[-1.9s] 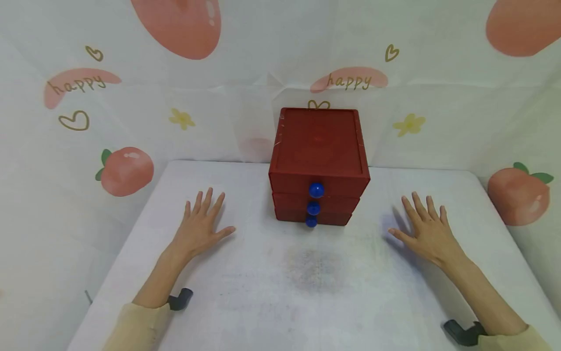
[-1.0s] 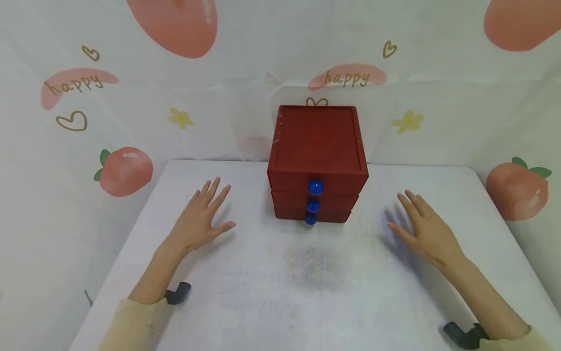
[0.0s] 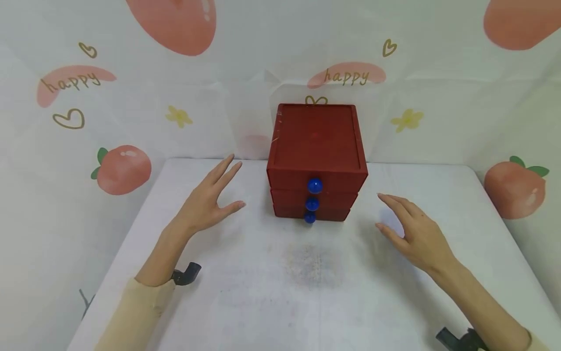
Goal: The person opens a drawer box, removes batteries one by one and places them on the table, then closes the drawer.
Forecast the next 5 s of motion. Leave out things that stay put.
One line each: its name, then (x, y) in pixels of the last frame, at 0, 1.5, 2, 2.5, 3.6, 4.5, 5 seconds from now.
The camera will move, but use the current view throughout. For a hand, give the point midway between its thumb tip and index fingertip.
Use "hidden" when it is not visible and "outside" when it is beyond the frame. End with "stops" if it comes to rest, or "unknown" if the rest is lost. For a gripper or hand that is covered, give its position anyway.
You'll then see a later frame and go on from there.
left hand: (238, 185) (263, 152) (270, 142) stops
right hand: (379, 212) (336, 206) (325, 197) (313, 192) (307, 191) (307, 202) (307, 212)

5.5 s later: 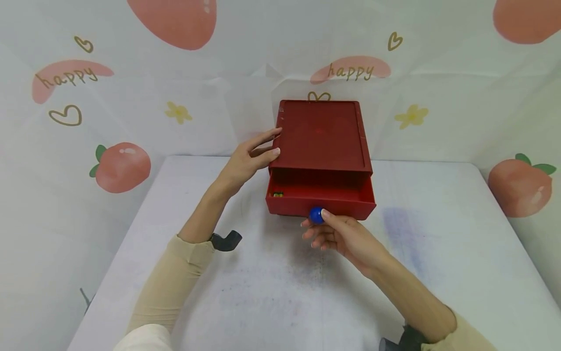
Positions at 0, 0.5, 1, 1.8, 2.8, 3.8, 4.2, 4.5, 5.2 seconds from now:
red drawer with blue knob: (321, 194) (321, 197) (320, 202) (320, 208) stops
right hand: (311, 221) (311, 229) (311, 240) (310, 254) (311, 262) (310, 298) (310, 305) (310, 286) (309, 237)

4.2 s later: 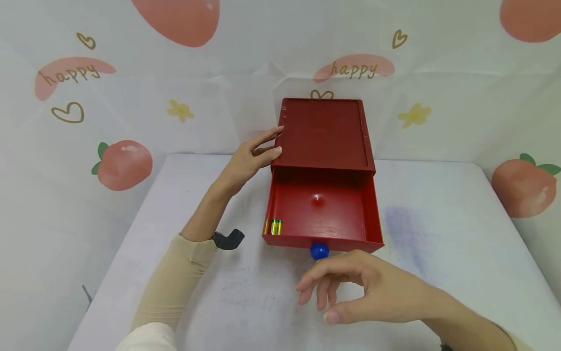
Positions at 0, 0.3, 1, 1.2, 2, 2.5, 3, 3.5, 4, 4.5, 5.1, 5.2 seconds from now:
right hand: (313, 304) (313, 286) (311, 237) (308, 228) (293, 217) (285, 223) (280, 228) (277, 230) (277, 230) (275, 225) stops

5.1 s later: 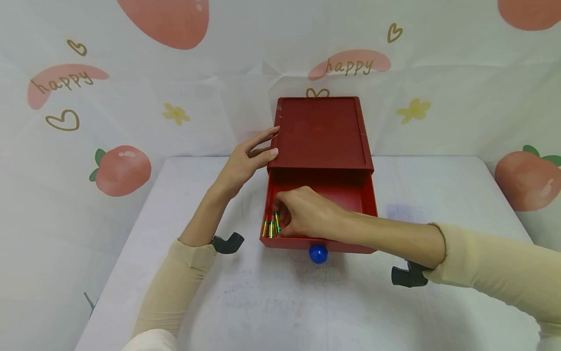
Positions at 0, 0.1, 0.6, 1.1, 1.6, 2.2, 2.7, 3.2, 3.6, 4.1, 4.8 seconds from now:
green battery: (277, 222) (277, 222) (281, 219) (287, 204) (297, 193) (319, 184) (335, 175) (360, 167) (381, 168) (394, 172) (396, 175)
right hand: (273, 227) (273, 227) (276, 223) (284, 209) (294, 198) (317, 186) (334, 177) (359, 169) (382, 168) (395, 173) (397, 177)

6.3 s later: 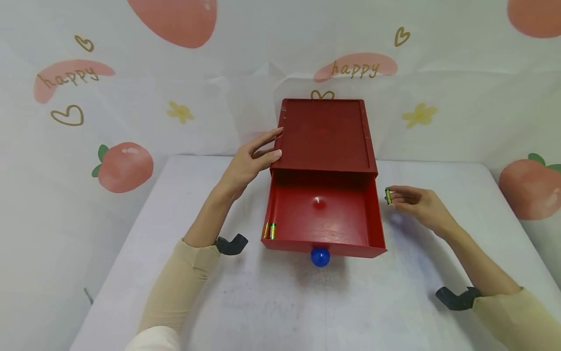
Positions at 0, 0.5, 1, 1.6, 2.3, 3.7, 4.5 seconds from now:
right hand: (390, 198) (381, 203) (378, 207) (377, 208) (377, 197) (390, 176) (380, 180)

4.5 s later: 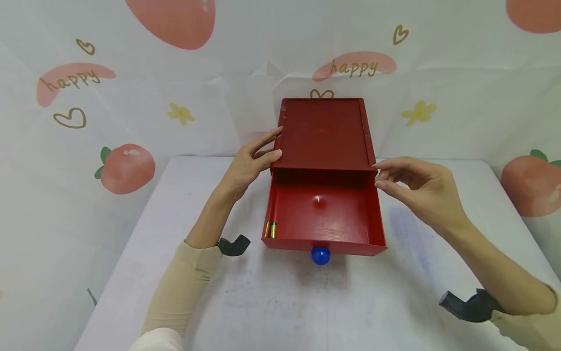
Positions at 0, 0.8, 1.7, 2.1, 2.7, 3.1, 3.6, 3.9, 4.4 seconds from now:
right hand: (379, 178) (334, 193) (294, 221) (284, 226) (276, 231) (273, 233) (272, 234) (271, 235) (272, 227)

